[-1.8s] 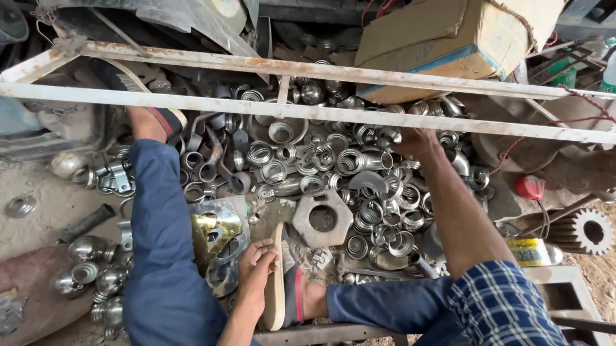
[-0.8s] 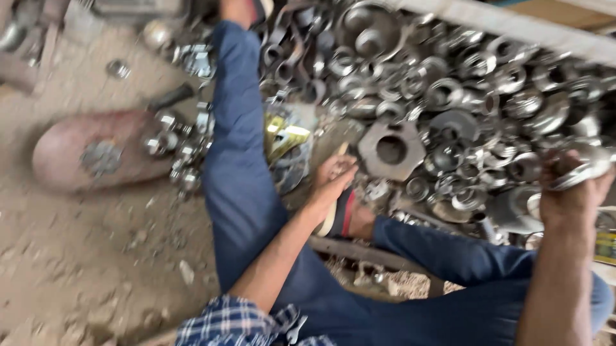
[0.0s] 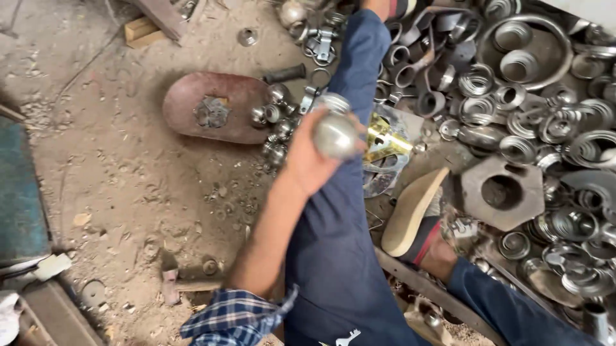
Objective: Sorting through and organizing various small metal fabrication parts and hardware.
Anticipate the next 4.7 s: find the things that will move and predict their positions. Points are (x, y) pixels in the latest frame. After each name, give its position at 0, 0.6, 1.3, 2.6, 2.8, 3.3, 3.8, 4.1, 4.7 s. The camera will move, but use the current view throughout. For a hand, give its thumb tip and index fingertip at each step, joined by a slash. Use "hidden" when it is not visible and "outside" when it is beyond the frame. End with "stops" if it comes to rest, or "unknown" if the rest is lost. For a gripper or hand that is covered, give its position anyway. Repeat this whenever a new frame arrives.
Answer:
steel ball finial: (335, 133) (477, 223) (481, 237) (479, 232) (476, 235) (471, 232) (477, 238) (472, 239) (464, 224)
left hand: (322, 111)/(341, 112) (451, 201)/(457, 194) (469, 240)/(484, 200) (439, 216)/(441, 221) (435, 222)/(438, 224) (426, 218)/(434, 208) (439, 223)/(446, 215) (439, 227)/(443, 217) (463, 229)/(461, 185)
right hand: (502, 220)/(518, 186) (459, 238)/(500, 216) (515, 238)/(466, 230) (496, 251)/(501, 220) (493, 258)/(503, 221) (489, 252)/(494, 219) (489, 258)/(495, 224) (485, 256)/(490, 227) (476, 245)/(479, 220)

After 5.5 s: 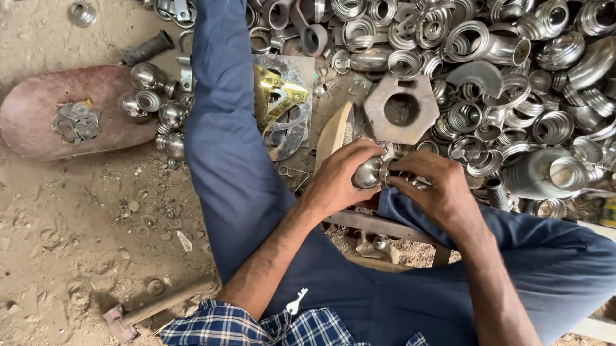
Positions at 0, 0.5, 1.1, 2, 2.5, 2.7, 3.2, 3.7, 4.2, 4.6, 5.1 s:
steel ball finial: (371, 172) (370, 170) (371, 168) (374, 167) (374, 165) (365, 160) (332, 123) (295, 118) (293, 118) (306, 111) (320, 120)
left hand: (380, 190)/(382, 152) (377, 187)/(381, 149) (378, 187)/(383, 150) (379, 184)/(386, 147) (386, 184)/(386, 146) (384, 179)/(382, 140) (351, 134)/(333, 102) (322, 120)/(293, 92) (312, 122)/(283, 94) (327, 122)/(300, 96) (336, 128)/(316, 98)
right hand: (390, 182)/(392, 164) (391, 178)/(396, 168) (391, 177)/(399, 167) (389, 175)/(397, 165) (397, 175)/(406, 152) (411, 165)/(409, 151) (405, 168)/(400, 162) (445, 207)/(452, 225) (395, 191)/(396, 172) (403, 175)/(404, 172) (394, 171)/(397, 165)

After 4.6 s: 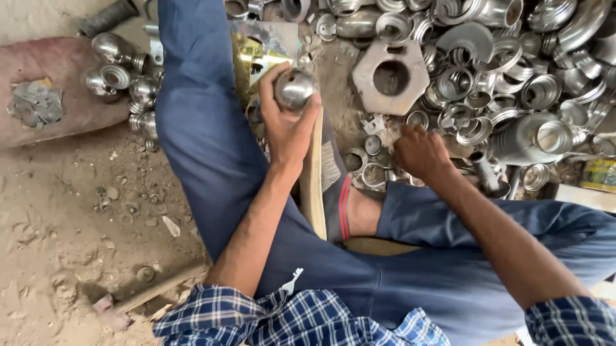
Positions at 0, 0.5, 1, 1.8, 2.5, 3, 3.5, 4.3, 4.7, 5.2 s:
steel ball finial: (295, 89) (311, 100) (327, 102) (348, 113) (377, 136) (374, 135) (304, 96) (293, 92) (299, 91) (302, 95)
flat steel bracket strip: (436, 164) (436, 164) (436, 164) (436, 164) hidden hidden hidden (479, 146) (493, 124) (493, 124)
left hand: (318, 101)/(288, 72) (329, 107)/(306, 75) (340, 110)/(321, 74) (326, 100)/(341, 82) (364, 132)/(382, 116) (379, 135)/(382, 115) (302, 96)/(299, 72) (285, 91)/(286, 69) (292, 91)/(292, 69) (293, 93)/(295, 72)
right hand: (399, 154)/(401, 150) (390, 150)/(393, 143) (384, 146)/(385, 134) (440, 124)/(443, 118) (402, 135)/(405, 127) (398, 137)/(399, 127) (414, 142)/(408, 128) (480, 126)/(480, 119) (399, 177)/(397, 156) (355, 165)/(378, 157)

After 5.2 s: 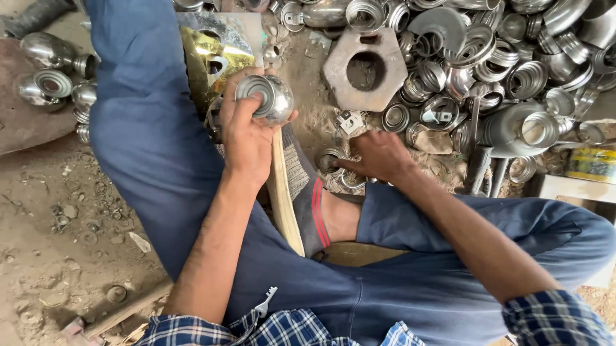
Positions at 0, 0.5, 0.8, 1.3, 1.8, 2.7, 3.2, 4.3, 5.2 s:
steel ball finial: (267, 99) (259, 94) (260, 96) (260, 96) (259, 98) (258, 99) (287, 104) (287, 110) (345, 148)
ridged steel collar: (330, 161) (403, 125) (413, 124) (404, 119) stops
steel ring clamp: (353, 179) (353, 179) (353, 179) (353, 179) (353, 179) (353, 179) (353, 179) (430, 167) hidden
left hand: (256, 98)/(257, 73) (245, 94)/(250, 67) (247, 93)/(251, 67) (246, 93)/(249, 67) (244, 95)/(248, 70) (245, 98)/(251, 73) (262, 98)/(279, 87) (268, 102)/(277, 81) (341, 141)/(357, 121)
right hand: (336, 165)/(360, 155) (414, 126)/(416, 123) (426, 129)/(430, 129) (421, 125)/(411, 106) (381, 132)/(369, 120) (399, 168)/(409, 169) (380, 182)/(385, 159) (443, 164)/(444, 156) (409, 164)/(409, 162)

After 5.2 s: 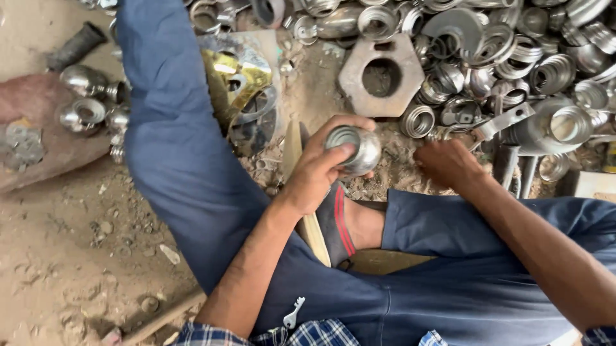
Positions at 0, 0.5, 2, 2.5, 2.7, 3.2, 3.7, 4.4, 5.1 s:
steel ball finial: (354, 150) (365, 166) (370, 155) (370, 154) (369, 152) (368, 152) (366, 152) (362, 171) (369, 213)
small metal bolt: hidden (440, 147) (388, 159) (387, 167) (385, 166) (386, 162) (385, 162) hidden hidden
left hand: (350, 143)/(365, 122) (386, 195)/(389, 148) (371, 198)/(393, 147) (367, 192)/(394, 149) (369, 187)/(393, 147) (361, 176)/(393, 148) (370, 186)/(388, 147) (377, 194)/(385, 160) (366, 246)/(394, 219)
right hand: (425, 165)/(425, 163) (448, 150)/(441, 144) (387, 165)/(394, 170) (394, 165)/(398, 178) (384, 170)/(388, 171) (383, 170)/(390, 179) (383, 168)/(388, 162) (403, 184)/(381, 166) (424, 224)/(392, 242)

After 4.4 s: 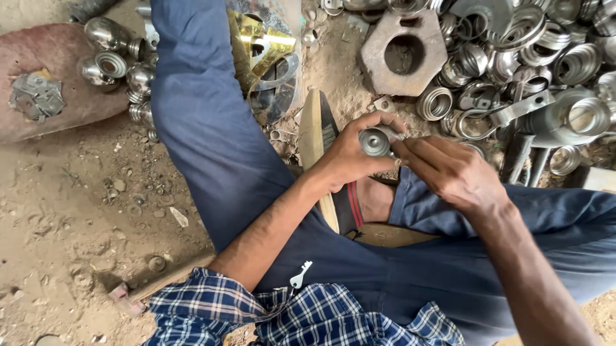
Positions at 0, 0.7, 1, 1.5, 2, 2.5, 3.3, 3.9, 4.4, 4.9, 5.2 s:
steel ball finial: (379, 142) (383, 184) (382, 161) (376, 157) (383, 154) (351, 121) (357, 123) (373, 128) (371, 127) stops
left hand: (392, 166)/(404, 132) (379, 215)/(408, 191) (387, 188)/(406, 150) (386, 184)/(402, 144) (390, 180)/(404, 145) (334, 109)/(364, 98) (375, 124)/(372, 111) (392, 154)/(383, 109) (383, 152)/(383, 112) (392, 160)/(385, 116) (390, 158)/(382, 116)
right hand: (420, 158)/(399, 138) (439, 197)/(406, 212) (409, 185)/(411, 150) (404, 187)/(391, 159) (421, 154)/(414, 153) (410, 125)/(406, 116) (399, 95)/(403, 76) (391, 133)/(394, 115) (389, 138)/(392, 120) (387, 134)/(400, 127) (397, 138)/(402, 122)

